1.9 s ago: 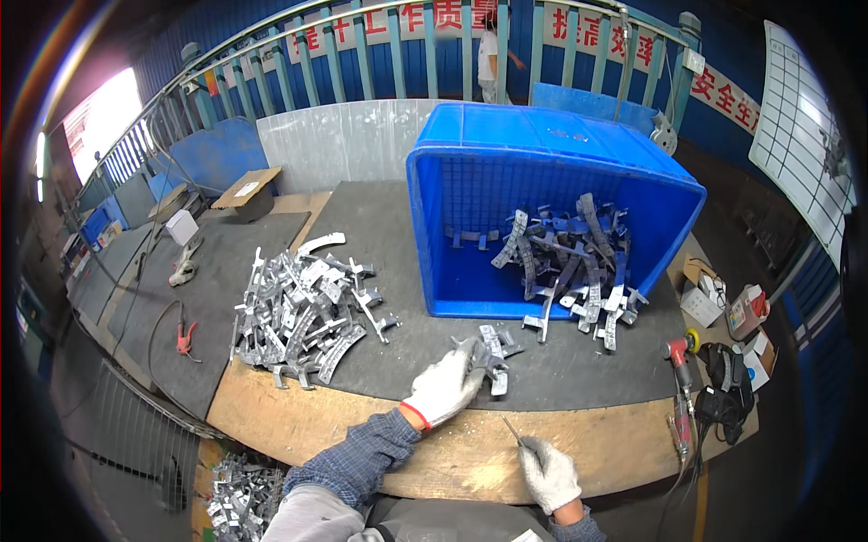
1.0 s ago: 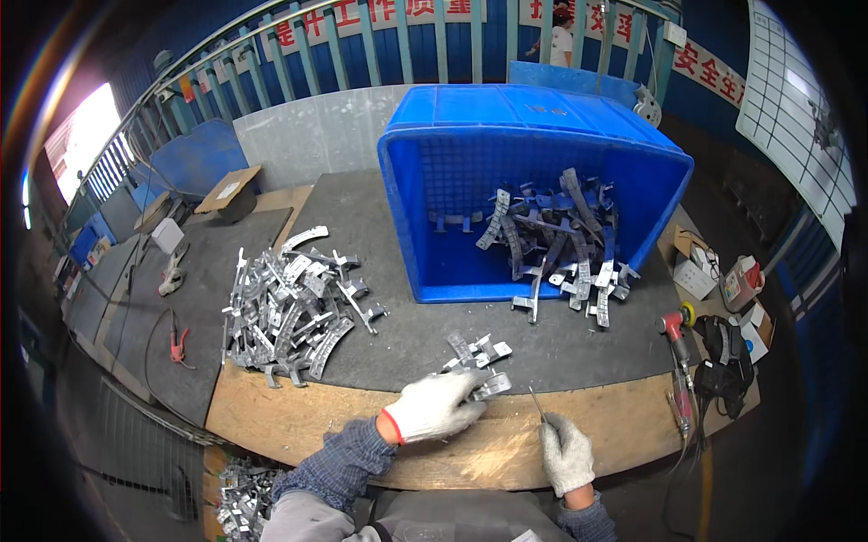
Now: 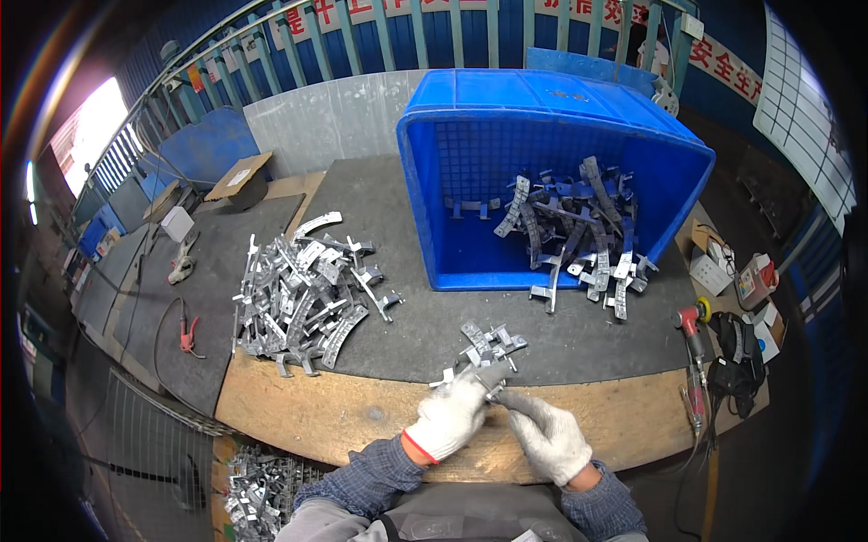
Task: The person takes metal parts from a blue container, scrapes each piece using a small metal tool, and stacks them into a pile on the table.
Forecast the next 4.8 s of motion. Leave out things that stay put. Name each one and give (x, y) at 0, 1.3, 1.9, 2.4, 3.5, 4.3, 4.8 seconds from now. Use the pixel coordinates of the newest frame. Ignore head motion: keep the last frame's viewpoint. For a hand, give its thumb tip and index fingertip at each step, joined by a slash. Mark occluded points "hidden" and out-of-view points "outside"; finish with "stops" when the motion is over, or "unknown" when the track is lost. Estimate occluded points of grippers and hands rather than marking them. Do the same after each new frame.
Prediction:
thin metal scraping tool: (499, 398) (503, 417) (502, 417) (535, 396) (505, 406) (501, 404) hidden
curved metal bracket: hidden hidden hidden (451, 327) (491, 401) (451, 374) (491, 433)
left hand: (482, 395)/(502, 367) (435, 385)/(436, 354) (400, 325)/(393, 296) (449, 336)/(436, 311) (491, 415)/(502, 387) (447, 366)/(436, 341) (507, 429)/(512, 397)
right hand: (512, 418)/(505, 394) (516, 432)/(519, 427) (514, 433)/(518, 428) (542, 420)/(545, 413) (524, 428)/(520, 404) (521, 431)/(515, 411) (525, 427)/(507, 425)

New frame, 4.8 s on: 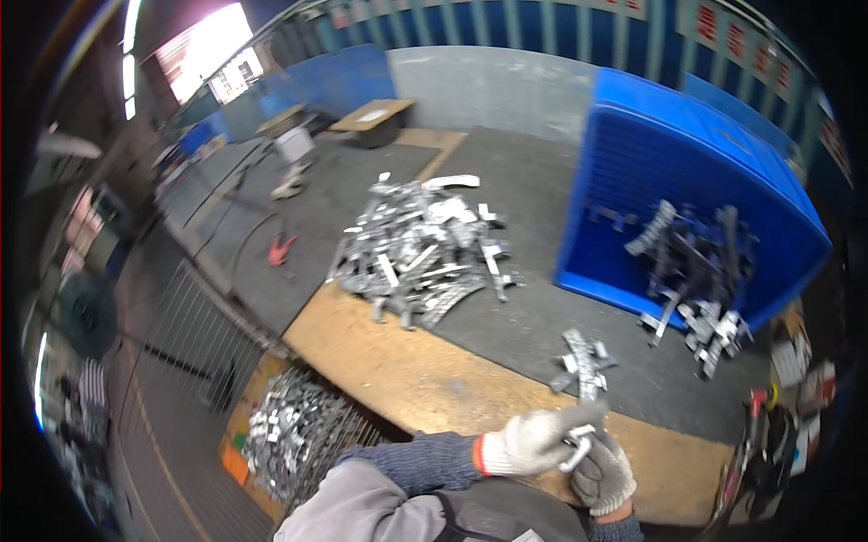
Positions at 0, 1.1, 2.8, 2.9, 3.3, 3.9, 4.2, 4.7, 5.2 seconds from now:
thin metal scraping tool: hidden (540, 431) (618, 417) (623, 418) (629, 410) (627, 409) (624, 411) (592, 409) (583, 406)
curved metal bracket: (579, 444) (332, 325) stops
curved metal bracket: (582, 363) (582, 363) (579, 384) (608, 394) (586, 356) (597, 395) (593, 390) (588, 393) (588, 406)
left hand: (579, 443)/(596, 413) (350, 318)/(356, 319) (581, 361)/(576, 337) (592, 393)/(616, 356) (580, 365)/(588, 338) (578, 390)/(601, 375) (577, 403)/(598, 395) (581, 393)/(586, 364) (558, 408)/(589, 379)
right hand: (590, 447)/(575, 439) (554, 452)/(553, 440) (618, 448)/(625, 434) (620, 448)/(627, 433) (625, 442)/(635, 426) (622, 441)/(633, 425) (621, 443)/(631, 427) (599, 439)/(605, 414) (590, 442)/(595, 414)

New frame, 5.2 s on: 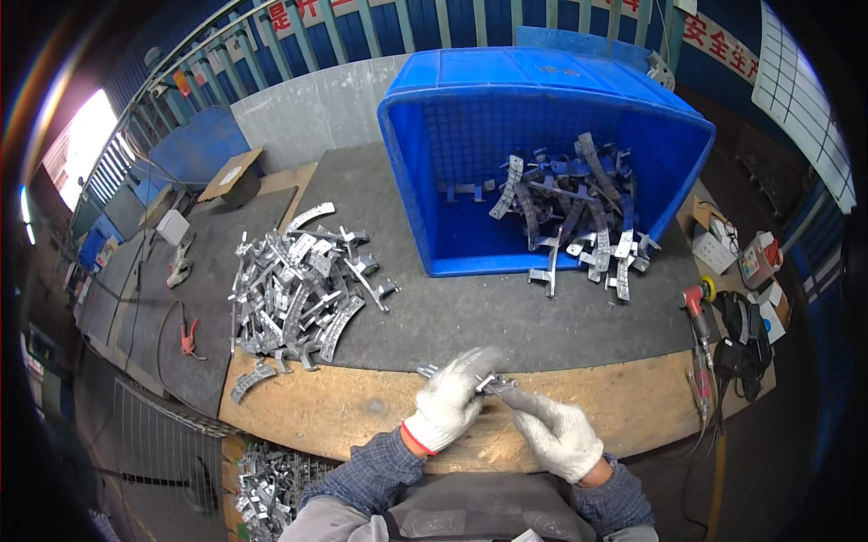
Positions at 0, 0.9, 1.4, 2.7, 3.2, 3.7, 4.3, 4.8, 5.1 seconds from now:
thin metal scraping tool: (494, 383) (495, 390) (495, 411) (511, 383) (487, 389) (486, 391) (490, 396) (512, 389) (524, 385)
curved metal bracket: (494, 383) (441, 383) (441, 401) (260, 375) stops
curved metal bracket: (434, 373) hidden hidden (465, 380) (474, 397) (486, 408) (432, 380) (478, 436) (338, 362)
left hand: (478, 392)/(494, 354) (459, 393)/(449, 347) (439, 395)/(434, 366) (474, 374)/(473, 351) (477, 397)/(477, 373) (485, 406)/(493, 382) (433, 371)/(417, 345) (473, 416)/(477, 396) (347, 364)/(318, 344)
right hand: (517, 415)/(510, 386) (514, 413)/(508, 395) (514, 426)/(507, 421) (532, 414)/(531, 389) (511, 417)/(504, 392) (510, 419)/(505, 397) (512, 426)/(504, 401) (507, 428)/(500, 417) (540, 408)/(536, 395)

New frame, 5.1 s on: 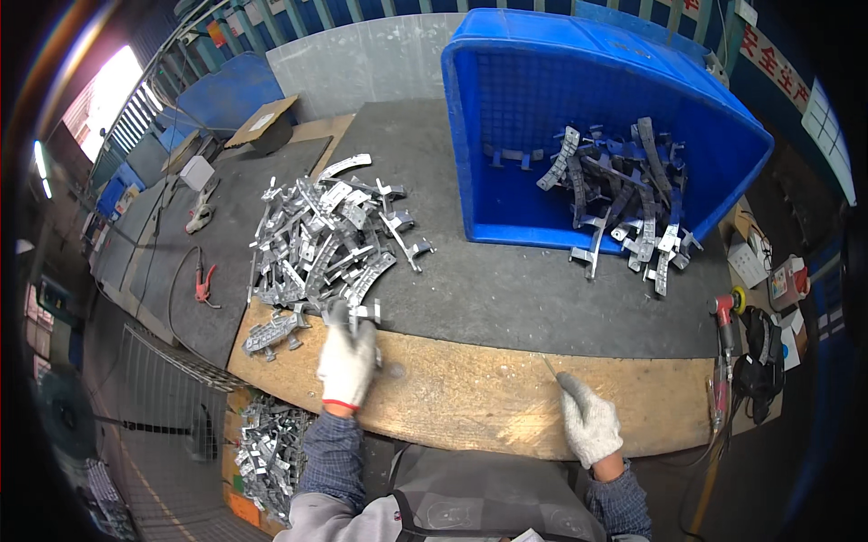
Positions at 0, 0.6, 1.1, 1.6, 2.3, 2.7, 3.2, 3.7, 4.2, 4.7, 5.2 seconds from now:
thin metal scraping tool: (552, 369) (592, 359) (610, 365) (611, 362) (629, 355) (620, 367) (625, 354) (635, 346) (634, 359) (619, 360) (607, 364)
curved metal bracket: (361, 322) (341, 332) stops
bunch of metal brackets: (617, 191) (617, 191) (615, 185) (613, 212) (619, 243) (619, 243) (612, 232) (622, 255) (607, 275) stops
curved metal bracket: hidden hidden hidden hidden hidden hidden hidden hidden (529, 302) (500, 308) (543, 308)
left hand: (370, 326)/(341, 302) (535, 236)/(511, 200) (587, 120)/(571, 116) (581, 187)/(589, 179) (595, 195)/(588, 177) (501, 158)/(499, 155) (526, 179)/(519, 171) (537, 243)/(524, 238) (530, 337)/(520, 298) (484, 307)/(491, 281) (538, 299)/(529, 293)
right hand: (565, 395)/(562, 380) (597, 391)/(600, 376) (608, 396)/(617, 378) (612, 390)/(618, 377) (626, 385)/(632, 374) (618, 391)/(622, 381) (621, 378)/(627, 367) (629, 369)/(635, 360) (630, 385)/(634, 375) (613, 386)/(619, 373) (602, 390)/(609, 376)

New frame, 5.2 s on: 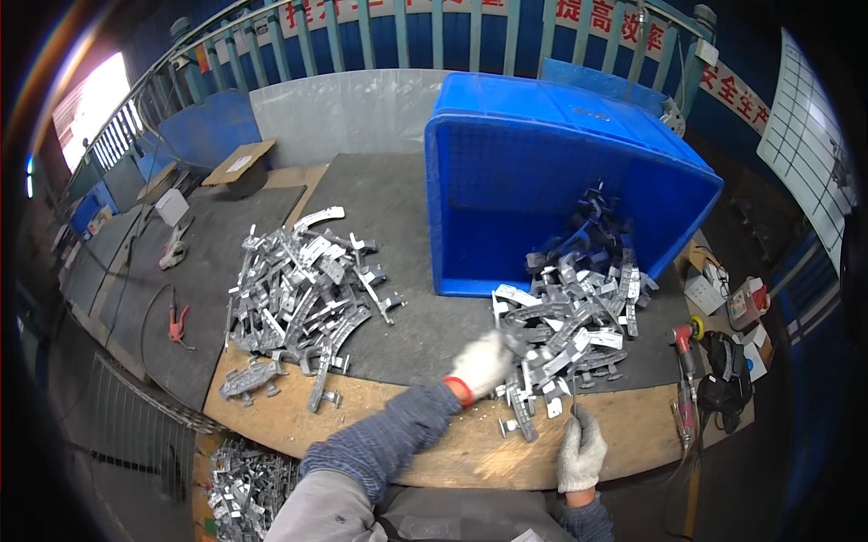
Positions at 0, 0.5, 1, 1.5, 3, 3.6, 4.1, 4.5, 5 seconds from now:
thin metal scraping tool: (574, 398) (519, 400) (478, 405) (468, 405) (478, 434) (533, 429) (573, 420) (556, 412) (514, 413)
curved metal bracket: (510, 352) (461, 369) (466, 399) (476, 415) (304, 360) (305, 374) stops
curved metal bracket: hidden hidden (537, 401) (537, 401) (537, 401) (537, 401) (543, 403) (494, 418) (501, 422)
left hand: (506, 344)/(496, 340) (463, 367)/(459, 338) (463, 402)/(461, 375) (470, 421)/(479, 390) (333, 379)/(322, 361) (457, 395)/(464, 368) (530, 420)/(555, 399) (499, 415)/(502, 382) (502, 420)/(506, 396)
right hand: (571, 421)/(576, 409) (521, 423)/(518, 416) (494, 435)/(486, 406) (493, 433)/(484, 414) (497, 451)/(489, 452) (538, 448)/(530, 442) (573, 443)/(564, 437) (558, 437)/(555, 427) (530, 445)/(532, 421)

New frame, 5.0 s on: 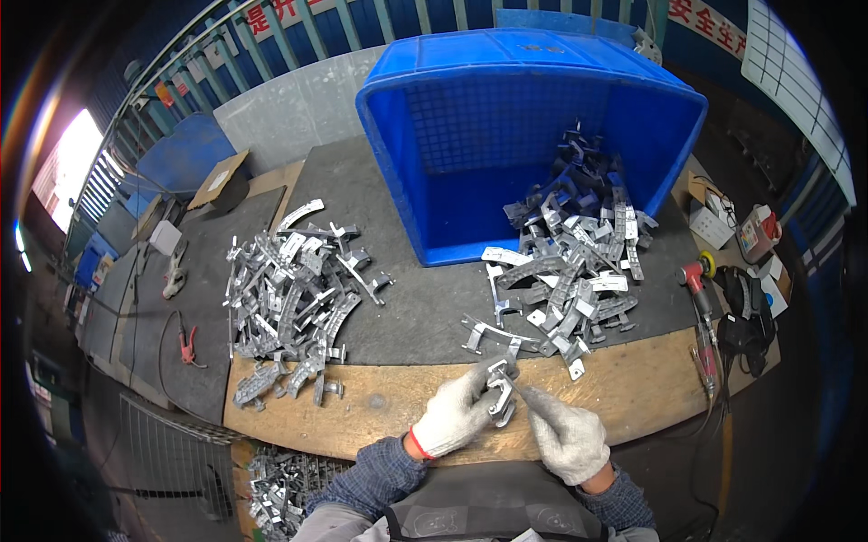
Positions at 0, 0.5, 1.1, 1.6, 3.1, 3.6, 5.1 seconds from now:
thin metal scraping tool: (511, 382) (495, 383) (500, 389) hidden (514, 373) (489, 380) hidden
curved metal bracket: (500, 393) (501, 400) (440, 375) (515, 422) (297, 367) stops
curved metal bracket: (499, 335) (499, 335) (499, 335) (499, 335) (479, 351) (478, 376) (505, 424)
left hand: (502, 391)/(505, 364) (495, 403)/(501, 369) (439, 367)/(422, 341) (497, 430)/(502, 387) (471, 353)/(481, 328) (478, 382)/(481, 349) (502, 414)/(495, 379)
right hand: (533, 415)/(532, 389) (519, 424)/(517, 396) (522, 421)/(517, 395) (506, 429)/(502, 422) (534, 397)/(536, 378) (510, 411)/(498, 377) (508, 422)/(509, 410)

